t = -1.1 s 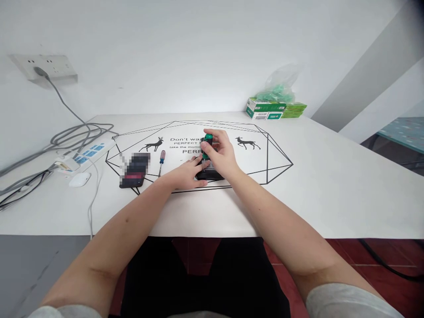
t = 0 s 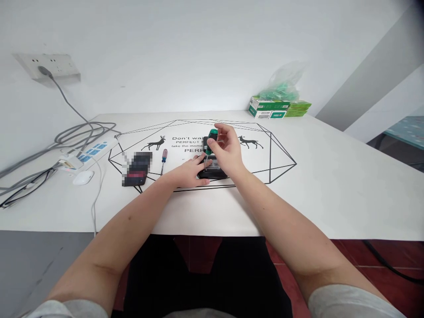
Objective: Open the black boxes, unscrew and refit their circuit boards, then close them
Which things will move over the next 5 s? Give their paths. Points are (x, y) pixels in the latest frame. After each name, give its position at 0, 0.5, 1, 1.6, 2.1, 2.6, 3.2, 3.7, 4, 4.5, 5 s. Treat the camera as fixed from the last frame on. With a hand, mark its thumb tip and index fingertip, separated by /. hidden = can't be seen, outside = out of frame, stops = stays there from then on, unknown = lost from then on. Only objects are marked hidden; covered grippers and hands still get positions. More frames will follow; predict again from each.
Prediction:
green and black screwdriver: (210, 147) (219, 140) (223, 137) (230, 136) (229, 137) (217, 143) stops
left hand: (209, 183)/(212, 161) (202, 164)/(201, 167) (196, 162)/(197, 165) (193, 158)/(193, 153) (211, 181)/(210, 159) (209, 187)/(209, 160) (213, 186)/(213, 161) stops
right hand: (207, 140)/(213, 127) (220, 131)/(226, 122) (225, 129)/(233, 119) (230, 129)/(237, 119) (229, 131)/(233, 121) (214, 139)/(217, 129) (218, 133)/(216, 130) (223, 130)/(218, 129) (222, 130)/(218, 126) (217, 136)/(217, 125) (217, 137)/(218, 124)

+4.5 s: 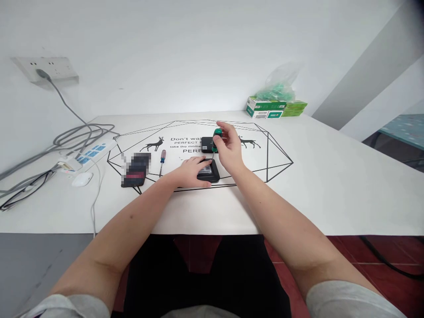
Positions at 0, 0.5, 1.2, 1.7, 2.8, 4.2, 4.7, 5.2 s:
green and black screwdriver: (216, 143) (216, 143) (216, 143) (216, 143) (219, 138) (238, 150) (243, 157) (243, 157)
small red and blue screwdriver: (163, 160) (163, 160) (163, 160) (163, 160) (163, 160) hidden (175, 146) (176, 147)
left hand: (212, 186)/(212, 162) (212, 187)/(212, 162) (211, 186)/(211, 161) (212, 186)/(211, 161) (213, 184)/(210, 161) (169, 158)/(167, 155) (177, 140)/(172, 140) (178, 141)/(171, 135)
right hand: (214, 136)/(214, 125) (214, 137)/(215, 125) (217, 138)/(215, 126) (217, 137)/(215, 124) (217, 134)/(222, 122) (233, 151)/(234, 145) (206, 172)/(200, 155) (206, 189)/(195, 160)

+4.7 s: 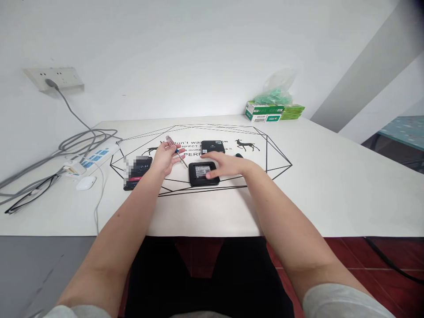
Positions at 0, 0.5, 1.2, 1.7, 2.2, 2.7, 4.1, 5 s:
small red and blue screwdriver: (176, 150) (177, 150) (171, 157) (177, 152) (175, 159) (180, 162) (160, 165) (160, 165)
black box cover with label and metal plate: (203, 171) (202, 172) (202, 172) (202, 172) (205, 174) (206, 175) (204, 167) (209, 165)
left hand: (178, 144)/(173, 144) (179, 145)/(172, 139) (174, 153)/(162, 145) (183, 152)/(174, 141) (179, 155)/(166, 147) (185, 159)/(176, 151) (202, 184)/(206, 159) unknown
right hand: (206, 175)/(200, 158) (207, 192)/(196, 163) (207, 191)/(195, 163) (206, 191)/(196, 163) (214, 191)/(196, 164) (214, 193)/(196, 167) (201, 180)/(199, 164) (202, 173)/(202, 155)

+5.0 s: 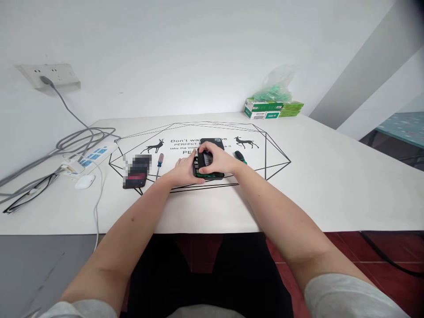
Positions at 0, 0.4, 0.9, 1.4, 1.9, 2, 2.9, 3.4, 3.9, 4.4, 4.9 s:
black box shell: (202, 173) (201, 174) (203, 166) (206, 166) (203, 167) (202, 167) (205, 168) stops
black box cover with label and metal plate: (209, 163) (212, 167) (211, 177) (212, 190) stops
green circuit board: hidden (201, 170) (203, 164) (205, 165) (202, 165) (199, 166) (200, 167) (199, 167) (210, 159) (211, 155) (228, 158)
right hand: (201, 171)/(201, 152) (214, 153)/(200, 152) (221, 177)/(217, 168) (221, 190)/(219, 177) (204, 173)/(205, 167) (200, 168)/(200, 168) (198, 166)/(197, 165) (198, 164)/(199, 165) (216, 141)/(217, 154) unknown

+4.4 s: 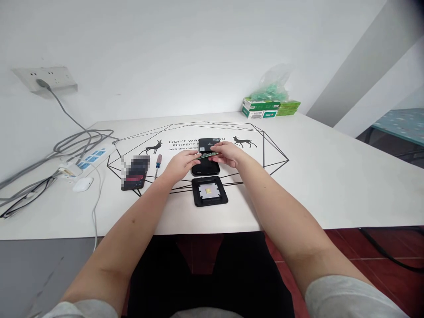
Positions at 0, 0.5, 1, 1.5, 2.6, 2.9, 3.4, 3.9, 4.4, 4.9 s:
green and black screwdriver: hidden hidden hidden hidden hidden (249, 161) (230, 144) (222, 146) (222, 146) (230, 141)
green circuit board: (209, 155) (225, 157) (230, 158) (231, 162) stops
left hand: (197, 160)/(202, 157) (202, 173)/(199, 166) (200, 172)/(197, 166) (200, 172)/(197, 166) (201, 172)/(199, 164) (206, 189)/(205, 169) (207, 186)/(205, 173) (201, 174)/(198, 176) (203, 173)/(201, 175) (204, 172)/(202, 174)

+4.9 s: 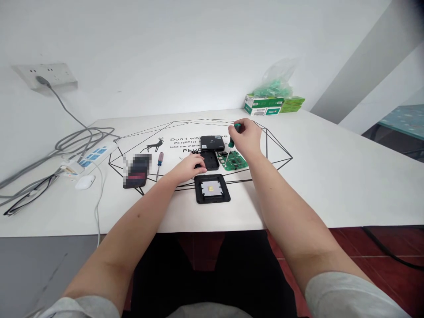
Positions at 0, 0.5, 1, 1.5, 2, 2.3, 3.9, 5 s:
green and black screwdriver: (233, 139) (237, 140) (225, 152) (224, 149) (215, 154) (210, 157) (200, 156) (204, 153)
black box shell: (208, 161) (199, 162) stops
left hand: (206, 170)/(204, 172) (214, 191)/(210, 179) (212, 198)/(208, 186) (207, 191)/(205, 182) (211, 191)/(205, 183) (208, 193)/(211, 166) (201, 186)/(197, 157) (202, 177)/(197, 159)
right hand: (231, 128)/(231, 126) (228, 139)/(229, 139) (221, 163)/(224, 156) (217, 154)/(222, 154) (217, 124)/(214, 143) (214, 131)/(209, 145) (201, 138)/(197, 142) (208, 132)/(204, 137)

